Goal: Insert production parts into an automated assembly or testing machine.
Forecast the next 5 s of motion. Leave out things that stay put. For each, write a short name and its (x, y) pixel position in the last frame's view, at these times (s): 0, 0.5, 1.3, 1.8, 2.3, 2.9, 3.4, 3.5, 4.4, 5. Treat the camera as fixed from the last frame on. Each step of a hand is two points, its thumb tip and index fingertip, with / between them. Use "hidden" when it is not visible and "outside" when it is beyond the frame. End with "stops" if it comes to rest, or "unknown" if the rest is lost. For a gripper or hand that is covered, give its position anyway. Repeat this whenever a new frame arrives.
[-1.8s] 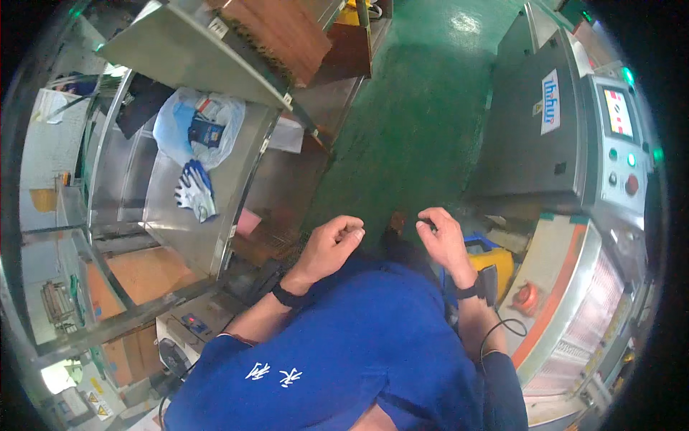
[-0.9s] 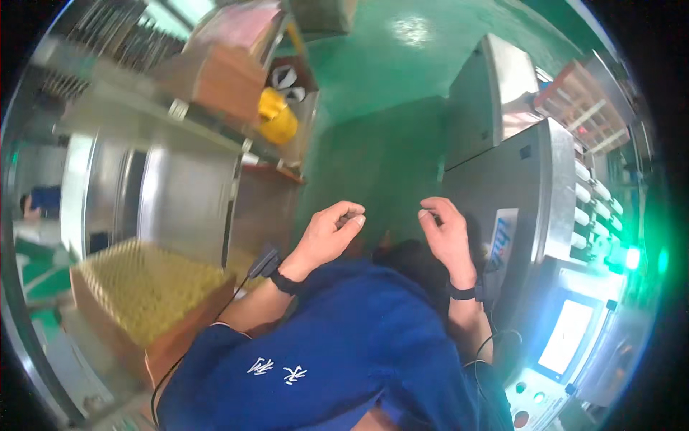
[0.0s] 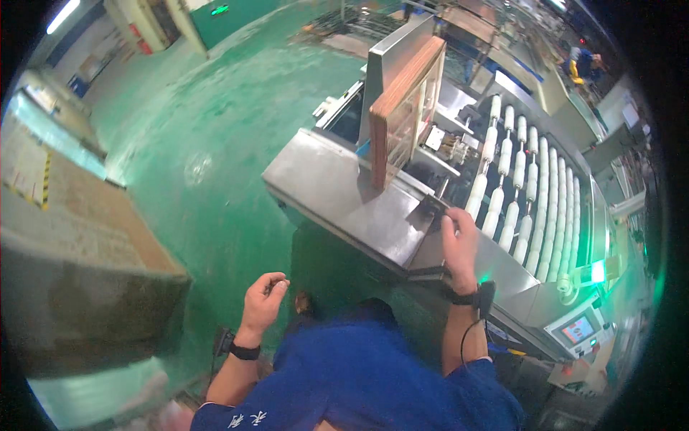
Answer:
left hand: (283, 283)/(285, 277) (309, 133)/(313, 133) (416, 54)/(425, 50) (403, 41)/(409, 38) (359, 49)/(369, 34) (360, 52)/(371, 36) (404, 43)/(414, 37) (411, 43)/(420, 37) (419, 44)/(426, 42) (452, 38)/(448, 35)
right hand: (447, 221)/(448, 216) (461, 231)/(463, 228) (432, 254)/(441, 252) (436, 247)/(441, 245) (462, 245)/(468, 242) (461, 252)/(467, 248) (472, 261)/(478, 258) (473, 264)/(478, 261) (453, 248)/(472, 253) (457, 253)/(473, 261)

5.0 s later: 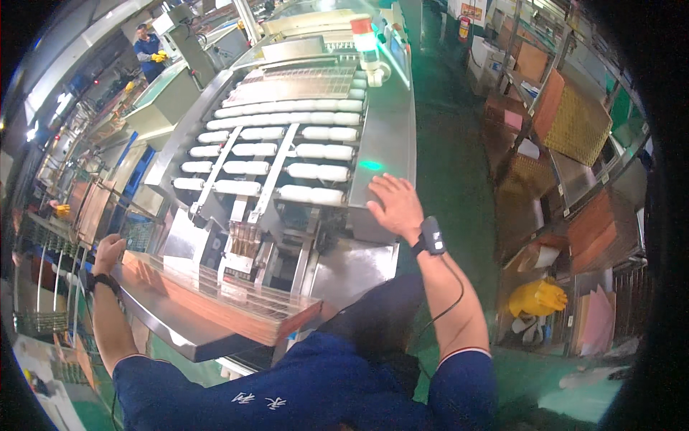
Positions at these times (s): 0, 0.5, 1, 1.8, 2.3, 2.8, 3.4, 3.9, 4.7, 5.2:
copper circuit board panel: hidden hidden hidden hidden (199, 279) (211, 278) (210, 271) (197, 260) (201, 228) (201, 228)
left hand: (119, 239)/(116, 243) (125, 247)/(125, 241) (112, 253)/(111, 251) (130, 227)/(130, 229) (119, 225)/(117, 229) (119, 240)/(116, 243) (113, 233)/(110, 235) (101, 232)/(100, 235) (120, 247)/(117, 248) (123, 258)/(121, 258)
right hand: (373, 202)/(373, 184) (378, 202)/(380, 184) (372, 201)/(374, 184) (329, 265)/(334, 255) (267, 303)/(268, 295) (252, 297)/(259, 289) (263, 288)/(269, 276) (272, 284)/(277, 272) (254, 299)/(254, 294) (256, 317)/(255, 311)

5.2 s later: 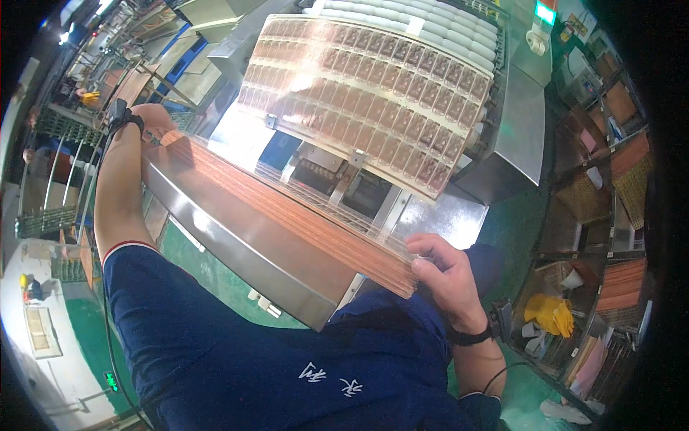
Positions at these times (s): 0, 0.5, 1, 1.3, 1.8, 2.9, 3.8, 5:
copper circuit board panel: (293, 194) (272, 215) (259, 238) (245, 263) (222, 300) (202, 321) (198, 336) (198, 337)
left hand: (173, 128)/(168, 129) (159, 143)/(151, 148) (144, 159)/(132, 164) (142, 185)/(140, 184) (128, 228)/(131, 211) (122, 241)/(124, 237) (116, 251)/(117, 253) (116, 252)/(116, 251)
right hand: (416, 265)/(411, 253) (397, 299)/(393, 283) (379, 328)/(378, 314) (337, 360)/(346, 349) (292, 396)/(299, 389) outside/(259, 430) outside/(260, 430) outside

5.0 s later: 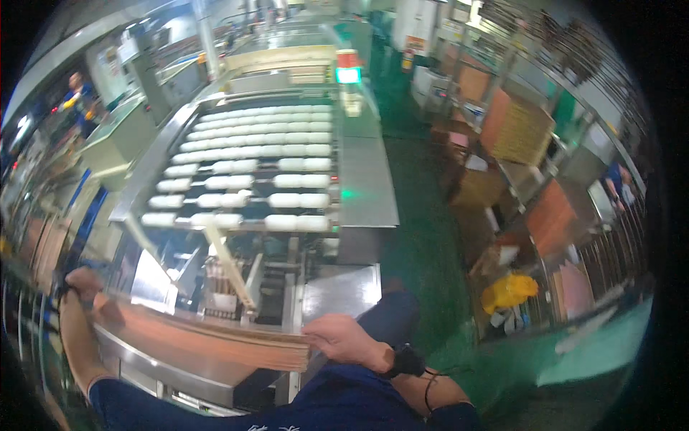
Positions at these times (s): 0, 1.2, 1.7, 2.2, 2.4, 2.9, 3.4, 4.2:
copper circuit board panel: (199, 321) (199, 320) (200, 314) (199, 315) (201, 255) stops
copper circuit board panel: hidden hidden hidden hidden hidden (192, 324) (196, 344) (184, 379)
left hand: (101, 280)/(100, 283) (106, 273)/(104, 276) (101, 284)/(99, 287) (94, 272)/(96, 277) (83, 251)/(85, 259) (87, 292)/(83, 295) (93, 309)/(86, 311) (81, 330)/(77, 329)
right hand: (309, 338)/(305, 330) (303, 336)/(301, 329) (307, 330)/(303, 321) (319, 326)/(316, 314) (323, 305)/(321, 287) (304, 332)/(300, 324) (302, 348)/(296, 339) (307, 397)/(299, 386)

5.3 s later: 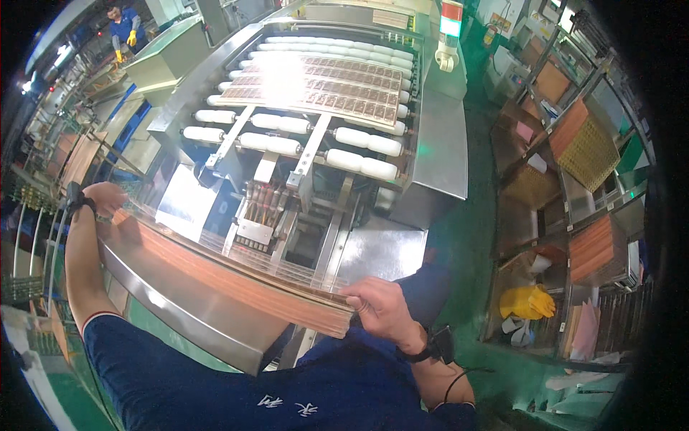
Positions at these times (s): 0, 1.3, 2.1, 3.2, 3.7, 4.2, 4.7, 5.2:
copper circuit board panel: (228, 259) (218, 289) (213, 285) (207, 282) (222, 260) (215, 274) (221, 279) (230, 282)
left hand: (125, 196)/(122, 205) (117, 235)/(118, 228) (115, 232)/(117, 227) (125, 221)/(128, 216) (114, 225)/(120, 218) (114, 225)/(116, 219) (118, 215)/(119, 219) (117, 215)/(118, 216)
right hand: (347, 298)/(347, 292) (335, 350)/(331, 343) (331, 349)/(327, 338) (337, 342)/(338, 331) (334, 322)/(334, 310) (331, 340)/(334, 326) (338, 335)/(339, 321) (343, 338)/(346, 322)

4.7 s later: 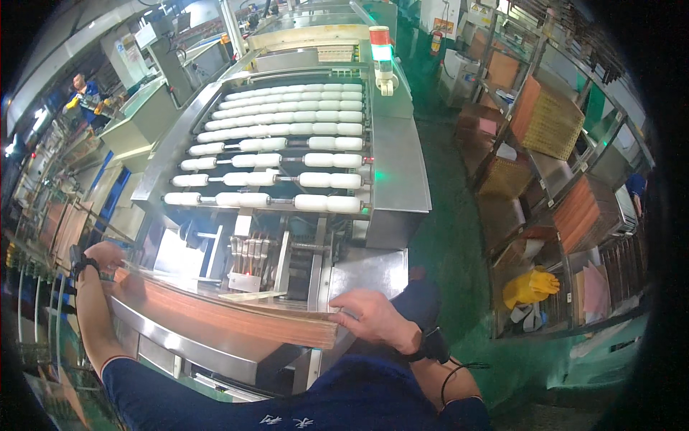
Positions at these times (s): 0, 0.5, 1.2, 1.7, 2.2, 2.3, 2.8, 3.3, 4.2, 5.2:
copper circuit board panel: (224, 300) (232, 301) (241, 231) stops
copper circuit board panel: hidden hidden hidden (228, 315) (233, 327) (228, 333) (218, 357) (204, 395) outside outside
left hand: (123, 255)/(123, 259) (121, 257)/(122, 258) (120, 253)/(118, 253) (120, 276)/(118, 273) (121, 276)/(117, 282) (118, 279)/(115, 286) (106, 302)/(105, 292) (98, 330)/(97, 321) (99, 391)/(97, 383) (102, 396)/(100, 392)
right hand: (334, 318)/(332, 306) (339, 321)/(339, 305) (350, 305)/(348, 288) (338, 324)/(329, 316) (337, 344)/(332, 333) (333, 353)/(329, 341) (316, 384)/(320, 377) outside/(311, 430) outside outside

